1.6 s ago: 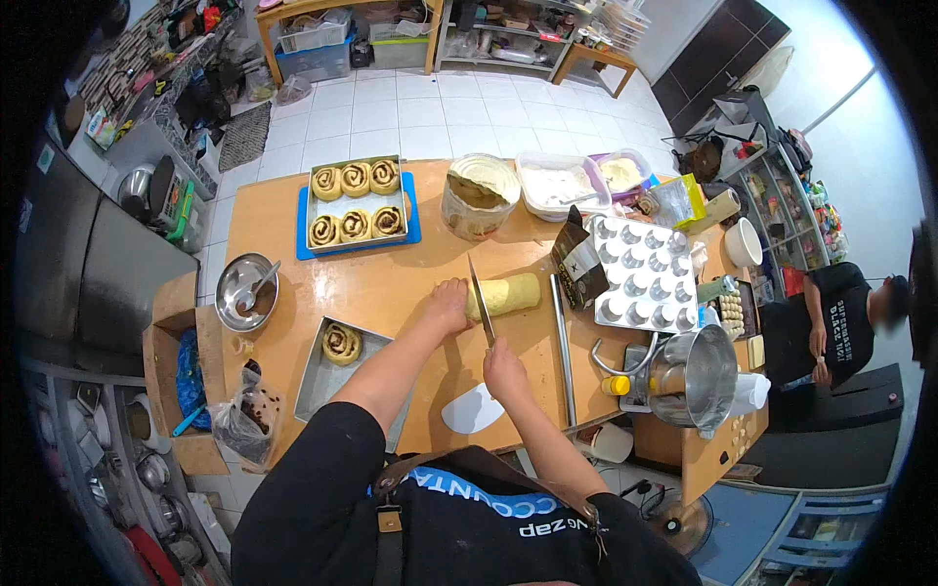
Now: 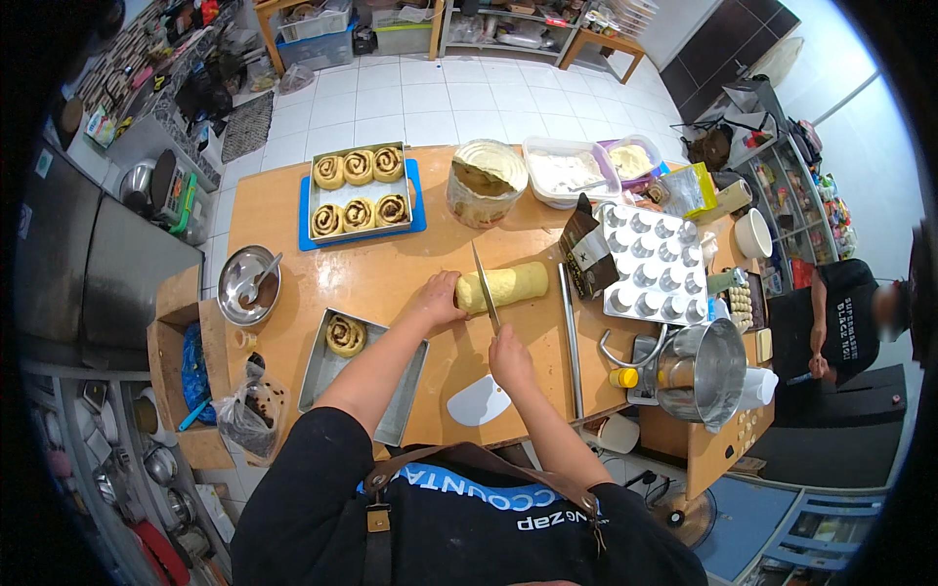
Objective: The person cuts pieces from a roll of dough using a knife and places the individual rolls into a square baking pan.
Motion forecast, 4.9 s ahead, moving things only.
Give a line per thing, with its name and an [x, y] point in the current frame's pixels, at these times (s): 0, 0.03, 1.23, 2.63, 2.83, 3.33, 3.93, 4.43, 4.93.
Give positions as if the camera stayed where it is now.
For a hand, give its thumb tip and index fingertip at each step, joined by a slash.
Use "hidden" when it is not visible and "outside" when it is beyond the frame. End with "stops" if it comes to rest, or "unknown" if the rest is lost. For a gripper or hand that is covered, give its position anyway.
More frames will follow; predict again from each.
kitchen knife with light green handle: [491, 308] [490, 308] [487, 310] [488, 305] [519, 320] [533, 369] [539, 374] stops
cinnamon roll slice: hidden hidden hidden [467, 294] [466, 293] [451, 281] [507, 355] [458, 380] [386, 404]
left hand: [466, 318]/[458, 275] [466, 317]/[458, 274] [472, 315]/[468, 278] [470, 313]/[461, 273] [469, 316]/[457, 267] [460, 301]/[445, 263] [516, 404]/[503, 310] [456, 386]/[454, 353] [387, 399]/[390, 372]
right hand: [494, 339]/[503, 339] [494, 339]/[503, 339] [492, 332]/[496, 329] [492, 325]/[499, 323] [517, 339]/[526, 340] [529, 384]/[538, 384] [486, 396]/[528, 311] [442, 403]/[468, 343] [375, 429]/[373, 375]

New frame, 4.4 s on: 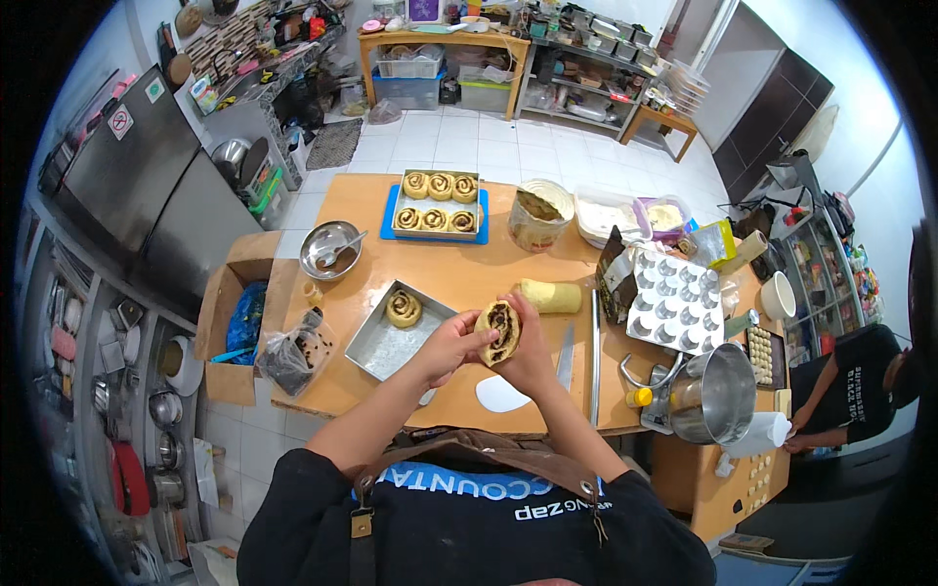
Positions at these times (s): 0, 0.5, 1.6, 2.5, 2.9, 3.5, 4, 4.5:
cinnamon roll slice: [497, 331] [430, 350] [390, 369] [385, 345] stops
left hand: [495, 332]/[497, 316] [433, 345]/[440, 329] [392, 359]/[400, 355] [333, 344]/[328, 329] [371, 381]/[363, 344] [382, 388]/[378, 353] [380, 387]/[376, 350] [339, 381]/[332, 354]
right hand: [480, 350]/[512, 296] [413, 372]/[430, 317] [376, 401]/[392, 330] [384, 362]/[384, 332] [388, 371]/[384, 333] [390, 369]/[389, 333] [390, 370]/[386, 335] [386, 371]/[372, 352]

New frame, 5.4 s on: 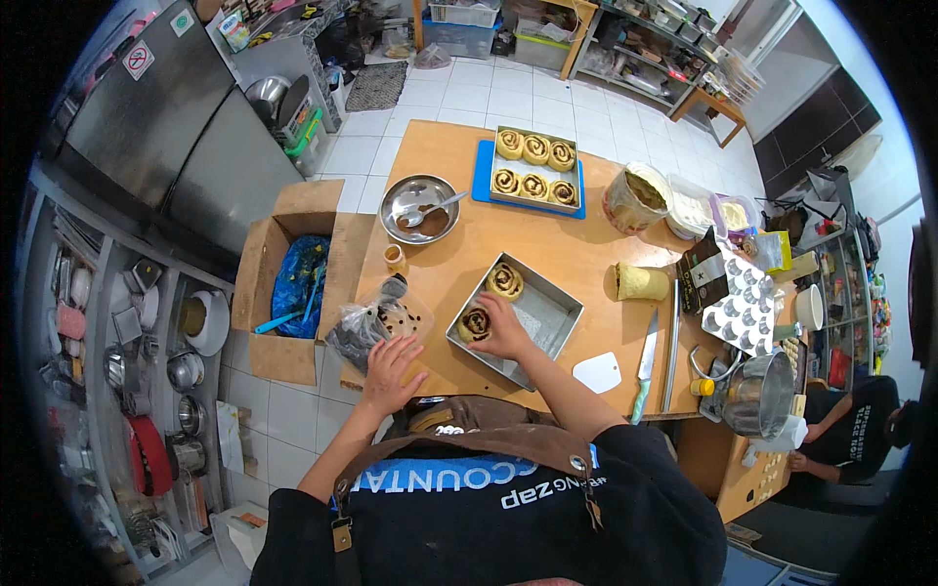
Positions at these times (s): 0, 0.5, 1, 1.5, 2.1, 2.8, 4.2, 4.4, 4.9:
left hand: [424, 376]/[420, 347] [460, 372]/[456, 340] [481, 356]/[475, 319] [477, 352]/[467, 305] [435, 354]/[423, 322] [475, 348]/[493, 324] [385, 369]/[382, 354] stops
right hand: [472, 343]/[473, 304] [499, 334]/[490, 311] [497, 335]/[479, 320] [478, 343]/[479, 301] [494, 339]/[503, 324] [496, 362]/[501, 357] [477, 352]/[462, 321] unknown

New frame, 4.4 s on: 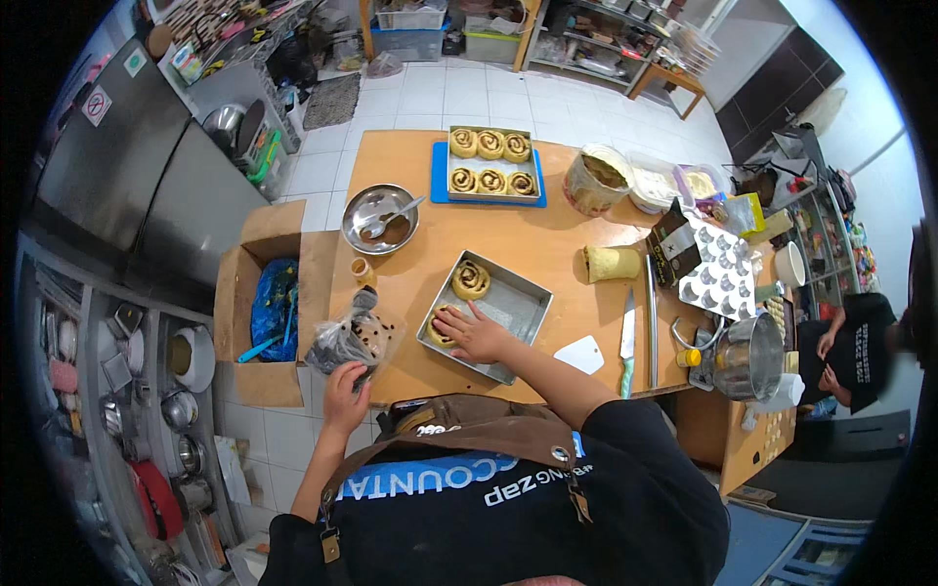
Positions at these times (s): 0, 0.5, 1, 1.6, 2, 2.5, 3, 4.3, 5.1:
kitchen knife with light green handle: [627, 343] [627, 343] [627, 343] [627, 343] [622, 341] [621, 333] [615, 282] [609, 284] [601, 287]
left hand: [367, 384]/[362, 369] [367, 382]/[361, 366] [350, 416]/[342, 402] [358, 405]/[349, 388] [538, 306]/[538, 262] [589, 296]/[590, 246] [582, 292]/[579, 247] [588, 288]/[589, 253] [586, 288]/[586, 255]

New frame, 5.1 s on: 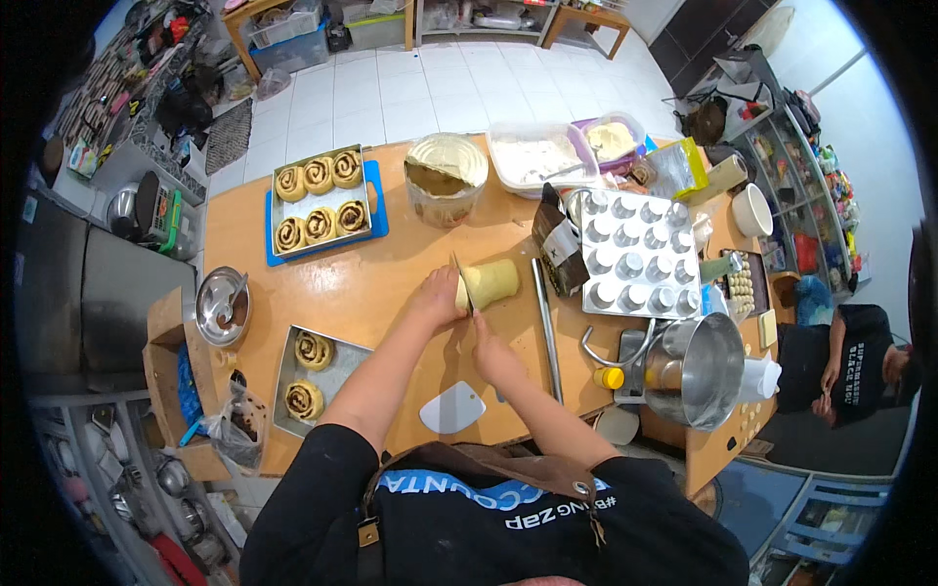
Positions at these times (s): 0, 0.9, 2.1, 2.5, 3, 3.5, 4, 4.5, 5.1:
kitchen knife with light green handle: [475, 314] [510, 328] hidden [518, 379] stops
cinnamon roll slice: [460, 294] [451, 291] [482, 369] [414, 381] [360, 364] [374, 356] stops
left hand: [464, 312]/[457, 273] [457, 307]/[443, 258] [475, 418]/[447, 299] [418, 375]/[415, 354] [362, 360]/[352, 349] [388, 363]/[371, 346] [380, 372]/[364, 349] [386, 378]/[366, 342] [387, 370]/[359, 343]
right hand: [480, 350]/[480, 314] [509, 358]/[522, 320] [445, 397]/[484, 319] [429, 427]/[414, 341] [449, 406]/[450, 335] [403, 383]/[401, 344] [389, 362]/[388, 341] stops

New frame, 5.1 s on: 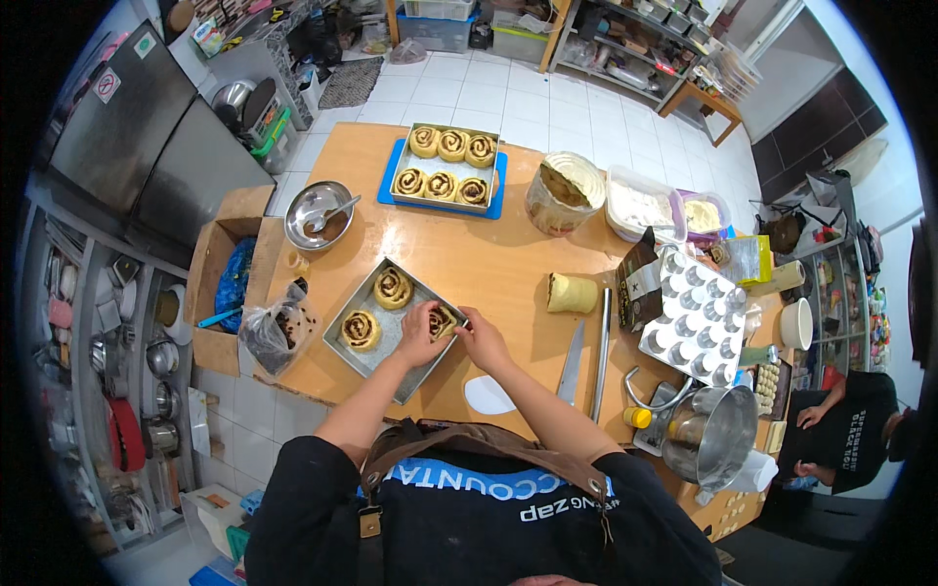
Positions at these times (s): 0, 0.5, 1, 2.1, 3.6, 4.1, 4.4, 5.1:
left hand: [447, 336]/[433, 301] [444, 322]/[424, 300] [451, 343]/[451, 314] [453, 333]/[437, 310] [456, 323]/[424, 295] [444, 338]/[424, 301] [442, 332]/[423, 300] [430, 352]/[444, 321]

